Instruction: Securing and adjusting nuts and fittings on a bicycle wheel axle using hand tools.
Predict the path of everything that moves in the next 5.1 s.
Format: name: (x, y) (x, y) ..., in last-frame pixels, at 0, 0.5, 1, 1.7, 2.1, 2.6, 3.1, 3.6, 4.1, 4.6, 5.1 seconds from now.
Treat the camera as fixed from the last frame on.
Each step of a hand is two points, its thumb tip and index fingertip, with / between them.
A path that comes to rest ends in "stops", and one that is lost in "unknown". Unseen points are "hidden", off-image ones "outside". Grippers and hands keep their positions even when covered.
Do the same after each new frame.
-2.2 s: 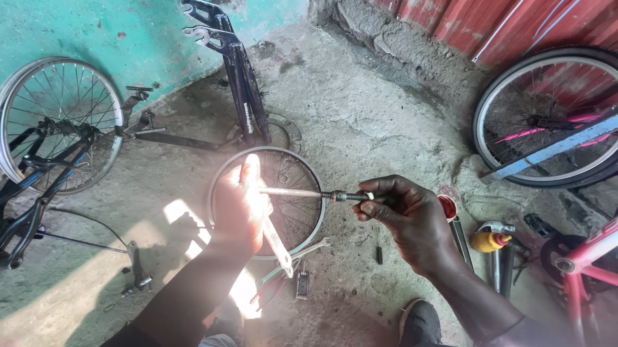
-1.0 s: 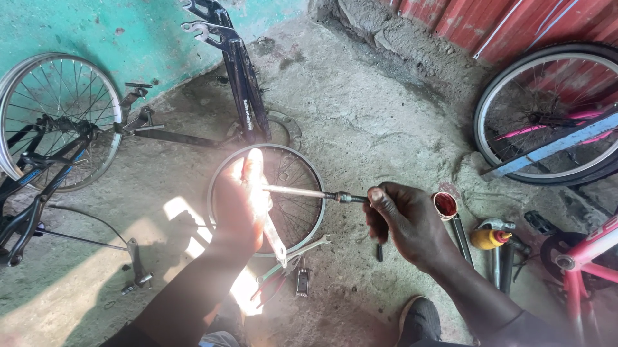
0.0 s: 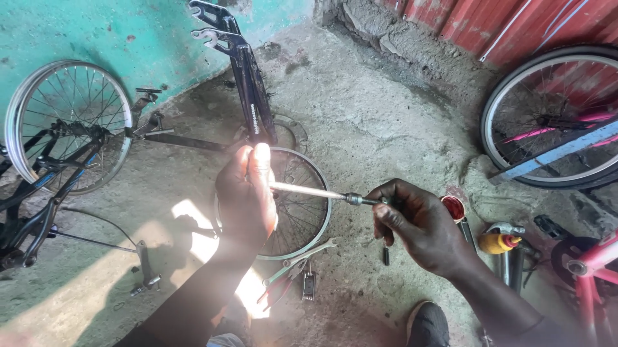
steel wheel axle with nuts: (322, 193) (322, 193) (315, 195) (310, 226) (304, 207) (327, 188) (335, 198) (348, 191) (337, 198) (313, 176) (325, 190)
flat steel spanner: (272, 212) (275, 219) (269, 236) hidden hidden (281, 235) (270, 228) (290, 229) (267, 251) (277, 236) (285, 252)
combination wrench with ring end: (314, 251) (314, 251) (314, 251) (314, 251) (347, 242) (420, 222) (431, 218) (444, 218) (434, 217) (420, 233) (397, 224)
left hand: (256, 143)/(270, 178) (262, 148)/(282, 179) (262, 154)/(277, 181) (296, 180)/(288, 202) (268, 160)/(269, 183) (259, 141)/(273, 170) (297, 206)/(287, 162) (316, 199)/(310, 171) (290, 162)/(296, 188) (249, 156)/(263, 174) (272, 161)/(273, 185)
right hand: (376, 212)/(371, 207) (381, 203)/(378, 217) (381, 195)/(364, 199) (323, 263)/(319, 255) (353, 275)/(352, 272) (433, 195)/(388, 192) (398, 213)/(393, 212) (411, 201)/(403, 206) (398, 205)/(393, 211) (406, 201)/(388, 190) (392, 205)/(372, 194)

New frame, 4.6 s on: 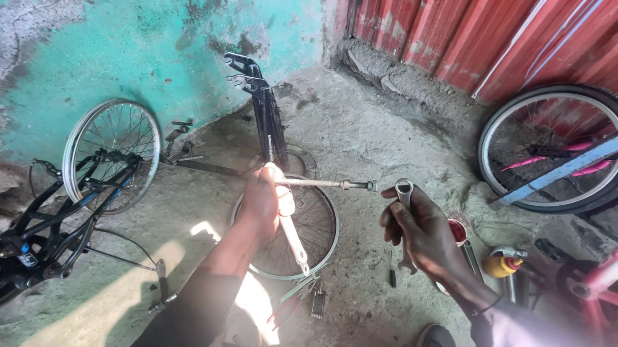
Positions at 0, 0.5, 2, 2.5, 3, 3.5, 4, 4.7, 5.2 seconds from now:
steel wheel axle with nuts: (321, 183) (330, 195) (318, 240) (352, 195) (319, 235) (320, 214) (327, 213) stops
flat steel spanner: (291, 231) (297, 248) hidden (295, 249) (283, 244) (273, 239) (276, 241) (272, 244) (280, 243)
combination wrench with ring end: (407, 227) (388, 218) hidden hidden hidden (366, 245) (378, 239) (372, 235) (376, 233)
left hand: (269, 166)/(280, 180) (287, 173)/(288, 191) (307, 191)/(304, 205) (297, 179)/(302, 189) (298, 183)/(298, 199) (287, 180)/(289, 188) stops
right hand: (397, 204)/(383, 196) (384, 205)/(369, 198) (344, 298)/(364, 287) (409, 204)/(394, 220) (357, 280)/(353, 290) (351, 254)/(357, 253) (363, 239)/(369, 247) (358, 243)/(358, 237) (361, 237)/(360, 221)

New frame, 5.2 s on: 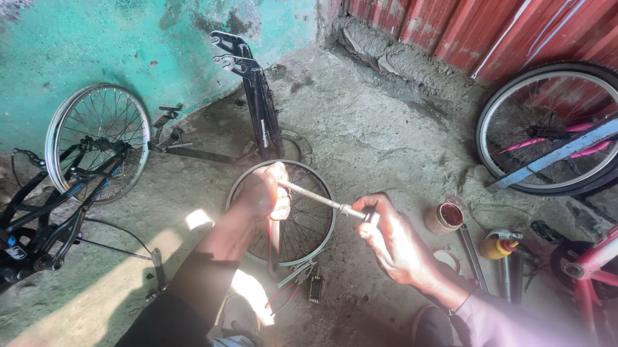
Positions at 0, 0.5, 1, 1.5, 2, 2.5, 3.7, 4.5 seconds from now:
steel wheel axle with nuts: (322, 200) (321, 185) (316, 203) (312, 220) (316, 221) (309, 235) (308, 235) (324, 196)
flat steel spanner: (273, 234) (273, 228) (263, 225) hidden hidden hidden hidden (265, 234)
combination wrench with ring end: (374, 224) (365, 252) (403, 289) (403, 241) (417, 235) (391, 234) (389, 239) (381, 225)
left hand: (279, 172)/(281, 179) (263, 150)/(278, 171) (357, 242)/(349, 236) (289, 176)/(287, 193) (292, 175)/(291, 192) (282, 188)/(278, 206) (282, 193)/(280, 207) (276, 160)/(283, 175)
right hand: (358, 227)/(356, 210) (380, 195)/(352, 202) (359, 249)/(358, 265) (339, 264)/(352, 252) (367, 248)/(360, 246) (371, 273)/(359, 270) (364, 274)/(355, 278) (387, 222)/(377, 235)

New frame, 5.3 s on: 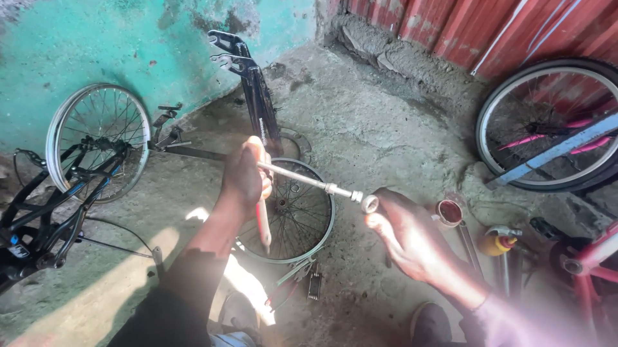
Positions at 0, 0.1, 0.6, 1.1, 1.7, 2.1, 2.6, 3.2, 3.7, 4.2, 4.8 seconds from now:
steel wheel axle with nuts: (307, 180) (314, 189) (324, 198) (326, 202) (326, 201) (327, 201) (331, 199) (332, 200) (349, 175) (330, 204) (309, 235)
flat steel spanner: (263, 217) (267, 226) (272, 242) (271, 247) (272, 246) (270, 248) (271, 250) (271, 250) hidden hidden hidden
combination wrench with ring end: (380, 220) (384, 219) (390, 211) (388, 216) (388, 219) (388, 217) (389, 219) (389, 223) (398, 228) (398, 237) (398, 249)
left hand: (253, 150)/(262, 162) (261, 149)/(268, 167) (287, 160)/(280, 183) (297, 173)/(285, 189) (292, 168)/(284, 186) (295, 172)/(286, 188) (297, 178)/(287, 188) (300, 177)/(290, 189) (289, 146)/(304, 174) (366, 317)/(356, 308) (286, 176)/(287, 194)
right hand: (370, 213)/(374, 224) (366, 213)/(369, 221) (364, 221)/(381, 219) (364, 229)/(381, 225) (366, 232)/(383, 229) (366, 229)/(384, 224) (370, 225)/(387, 220) (371, 231)/(389, 223) (416, 178)/(393, 204) unknown

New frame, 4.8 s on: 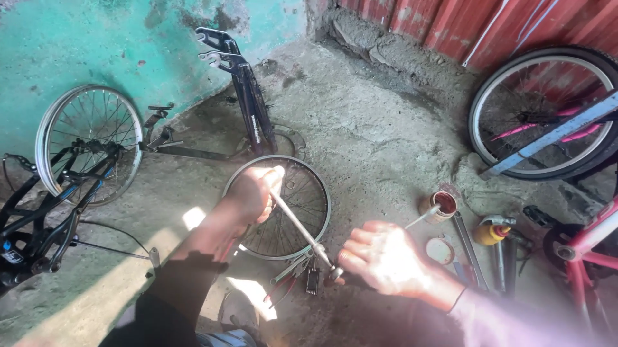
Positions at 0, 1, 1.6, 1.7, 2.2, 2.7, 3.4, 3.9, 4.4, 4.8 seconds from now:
steel wheel axle with nuts: (301, 229) (310, 297) (303, 231) (315, 235) (328, 176) (313, 224) (297, 212) (307, 207) (317, 200) (323, 195)
combination wrench with ring end: (388, 241) (317, 328) (395, 223) (406, 222) (363, 250) (375, 237) (394, 217) (347, 299) (354, 293) (366, 283)
left hand: (278, 172)/(279, 189) (336, 262)/(340, 264) (281, 183)/(279, 203) (291, 187)/(287, 207) (310, 155)/(307, 167) (307, 188)/(309, 193) (273, 160)/(270, 183) (286, 151)/(285, 170) (296, 155)/(298, 177) (286, 146)/(289, 172)
right hand: (343, 271)/(353, 261) (325, 317)/(319, 335) (342, 256)/(357, 242) (347, 265)/(373, 242) (370, 188)/(361, 222) (365, 273)/(375, 273) (355, 245)/(357, 233) (347, 257)/(345, 297) (362, 242)/(352, 278) (375, 237)/(371, 270)

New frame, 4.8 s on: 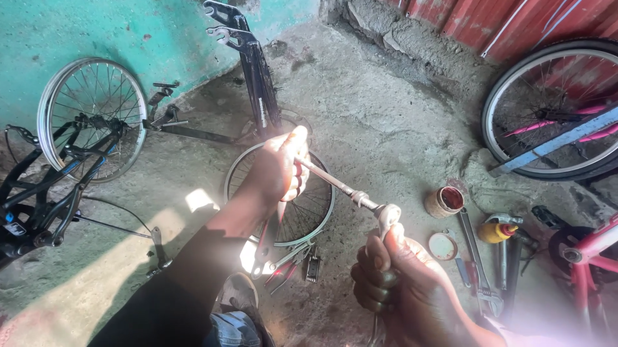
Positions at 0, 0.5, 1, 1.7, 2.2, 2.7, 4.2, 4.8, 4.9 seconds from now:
steel wheel axle with nuts: (337, 183) (341, 181) (339, 180) (333, 200) (332, 220) (331, 168) (339, 191) (338, 170) (345, 151)
flat steel spanner: (271, 224) (266, 232) (265, 232) (272, 230) (275, 219) (278, 209) hidden hidden (287, 223)
combination wrench with ring end: (380, 278) (391, 274) (396, 268) (385, 257) (386, 225) (386, 198) hidden hidden (397, 185)
left hand: (299, 129)/(301, 157) (289, 128)/(288, 151) (281, 126)/(287, 150) (305, 138)/(306, 166) (324, 175)/(331, 162) (281, 118)/(285, 145) (325, 158)/(313, 175) (312, 151)/(305, 170) (296, 138)/(296, 161)
right hand: (392, 230)/(385, 264) (406, 226)/(397, 256) (410, 227)/(401, 253) (383, 247)/(378, 279) (377, 270)/(381, 272) (395, 193)/(376, 209) (379, 203)/(381, 216) (381, 190)/(382, 190) (392, 170)/(377, 173)

